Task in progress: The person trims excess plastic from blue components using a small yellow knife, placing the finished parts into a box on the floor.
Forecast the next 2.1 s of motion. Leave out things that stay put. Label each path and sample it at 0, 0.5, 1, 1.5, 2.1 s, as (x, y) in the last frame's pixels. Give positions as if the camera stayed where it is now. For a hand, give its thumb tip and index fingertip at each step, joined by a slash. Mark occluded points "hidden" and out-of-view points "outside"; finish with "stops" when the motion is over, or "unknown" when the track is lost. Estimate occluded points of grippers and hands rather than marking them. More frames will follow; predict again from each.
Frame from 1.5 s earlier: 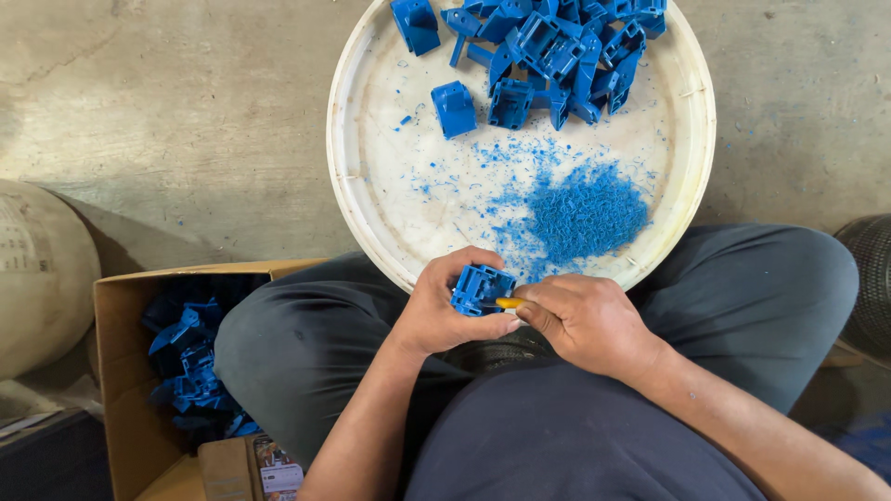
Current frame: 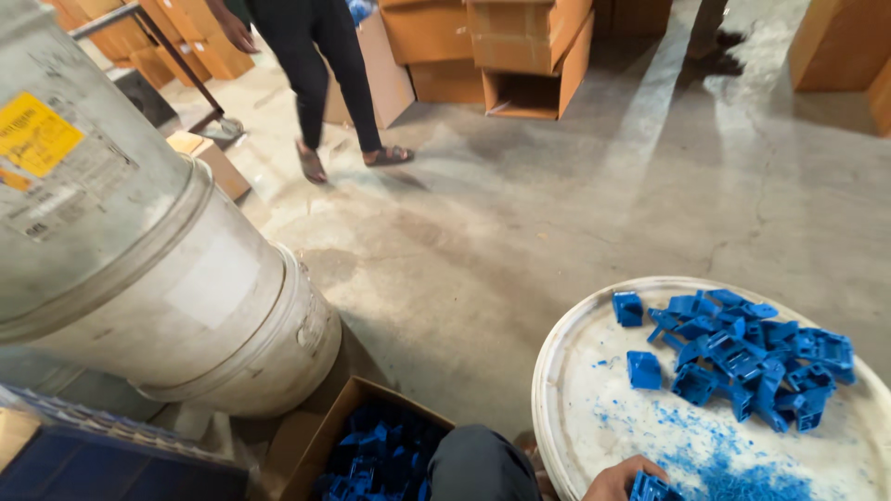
blue plastic component: (650, 490) (678, 446) (709, 456) (706, 460) (707, 442)
small yellow knife: hidden outside outside (733, 489) (735, 475)
left hand: (664, 500)/(669, 478) (707, 496)/(683, 430) outside/(734, 451) outside/(733, 460) (753, 495)/(727, 439)

